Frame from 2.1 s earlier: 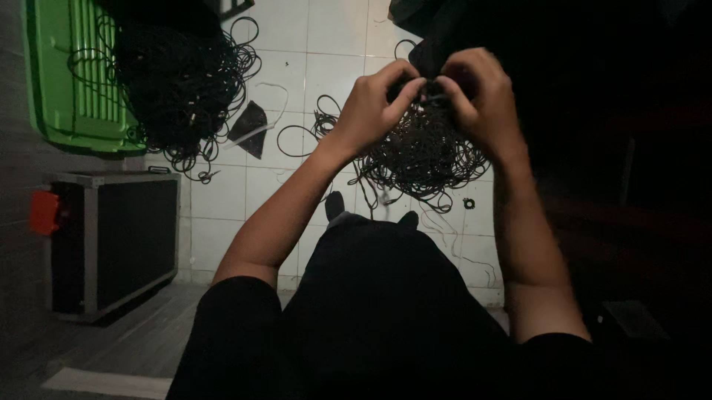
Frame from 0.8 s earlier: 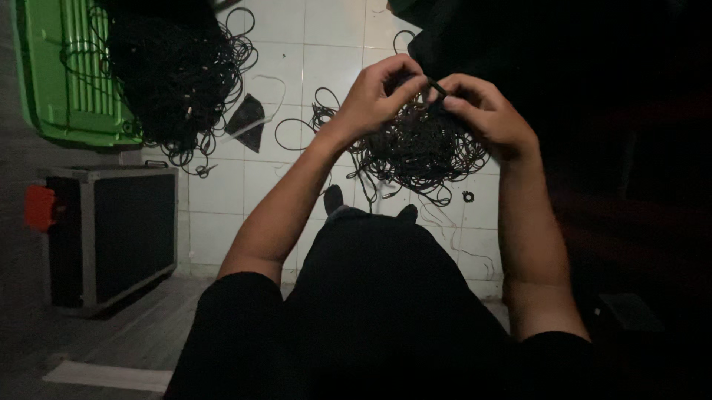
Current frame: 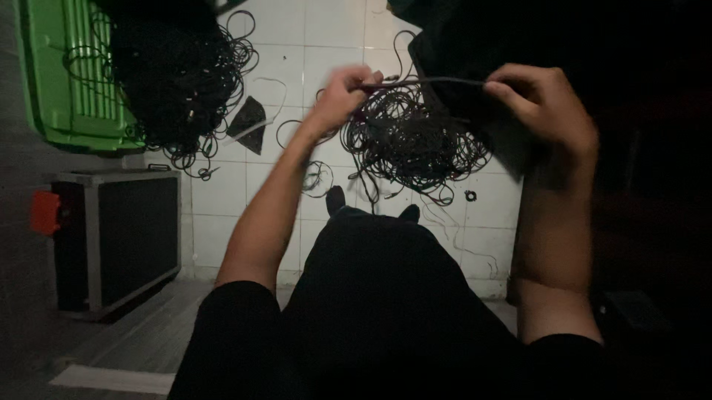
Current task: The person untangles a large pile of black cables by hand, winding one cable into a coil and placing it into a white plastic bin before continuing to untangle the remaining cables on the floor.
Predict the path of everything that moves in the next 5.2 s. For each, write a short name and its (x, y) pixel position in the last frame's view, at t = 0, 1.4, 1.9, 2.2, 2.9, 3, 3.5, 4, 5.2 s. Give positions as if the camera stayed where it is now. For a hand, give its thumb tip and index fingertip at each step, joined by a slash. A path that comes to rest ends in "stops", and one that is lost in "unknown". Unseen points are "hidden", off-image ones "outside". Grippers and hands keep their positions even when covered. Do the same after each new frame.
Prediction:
black cable: (428, 80) (441, 61) (440, 81) (431, 53) (411, 74) (415, 71) (469, 72) (459, 74) (426, 52)
left hand: (386, 79)/(373, 98) (421, 133)/(430, 113) (423, 113)/(423, 132) (363, 66)/(374, 90) (249, 41)/(259, 63) (257, 37)/(268, 56) (454, 137)/(458, 99) (433, 119)/(424, 127) (386, 70)/(394, 57)
right hand: (488, 95)/(483, 94) (462, 74)/(465, 61) (435, 94)/(433, 79) (504, 64)/(487, 76) (555, 75)/(544, 98) (562, 73)/(549, 95) (468, 60)/(462, 75) (490, 47)/(481, 27) (493, 66)/(488, 61)

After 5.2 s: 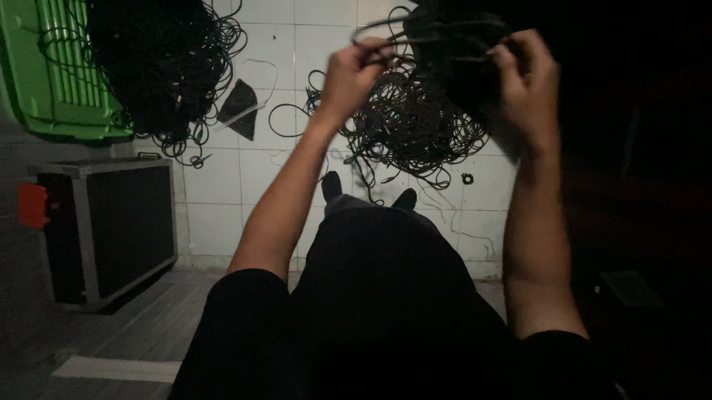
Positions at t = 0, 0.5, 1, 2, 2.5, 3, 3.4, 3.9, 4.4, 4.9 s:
black cable: (428, 37) (427, 24) (485, 60) (429, 61) (468, 79) (448, 79) (428, 66) (422, 80) (363, 48) (310, 70)
left hand: (386, 55)/(395, 41) (260, 10)/(271, 3) (360, 78)/(359, 36) (346, 43)/outside (431, 122)/(432, 110) (415, 81)/(421, 86) (362, 53)/(373, 60) (428, 84)/(427, 96) outside (259, 56)/(246, 28)
right hand: (498, 53)/(494, 48) (636, 44)/(642, 31) (547, 34)/(540, 19) (461, 57)/(451, 76) (486, 45)/(472, 61) (460, 65)/(448, 73) (540, 36)/(517, 54) (557, 33)/(543, 39) (396, 103)/(401, 79) (431, 107)/(435, 91)

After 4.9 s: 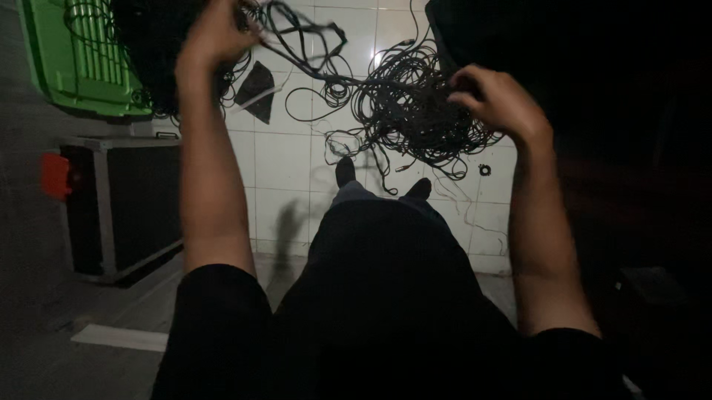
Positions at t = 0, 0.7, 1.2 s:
black cable: (317, 53) (488, 83) (473, 48)
left hand: (264, 36)/(250, 5) (460, 107)/(470, 80) (362, 78)/(355, 64)
right hand: (445, 99)/(450, 81) (514, 63)/(521, 47) (601, 32)/(619, 33)

